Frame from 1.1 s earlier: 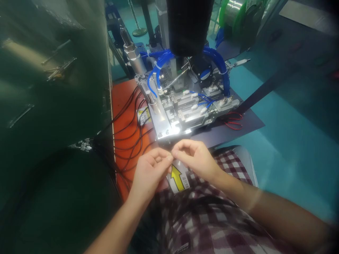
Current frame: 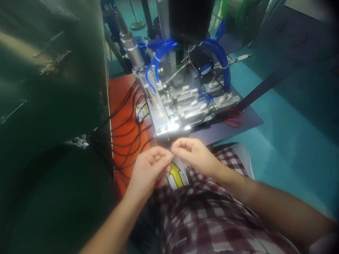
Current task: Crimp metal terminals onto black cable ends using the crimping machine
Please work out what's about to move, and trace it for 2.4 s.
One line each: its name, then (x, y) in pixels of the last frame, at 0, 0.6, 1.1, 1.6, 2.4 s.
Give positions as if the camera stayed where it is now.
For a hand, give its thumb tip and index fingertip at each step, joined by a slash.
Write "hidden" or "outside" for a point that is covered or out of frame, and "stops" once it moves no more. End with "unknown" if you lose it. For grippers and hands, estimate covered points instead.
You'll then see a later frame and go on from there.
left hand: (174, 155)/(171, 162) (178, 160)/(172, 167) (177, 158)/(172, 165) (175, 156)/(172, 161) (176, 151)/(173, 155)
right hand: (172, 150)/(174, 154) (178, 148)/(179, 152) (176, 157)/(178, 159) (176, 155)/(178, 160) (175, 148)/(176, 152)

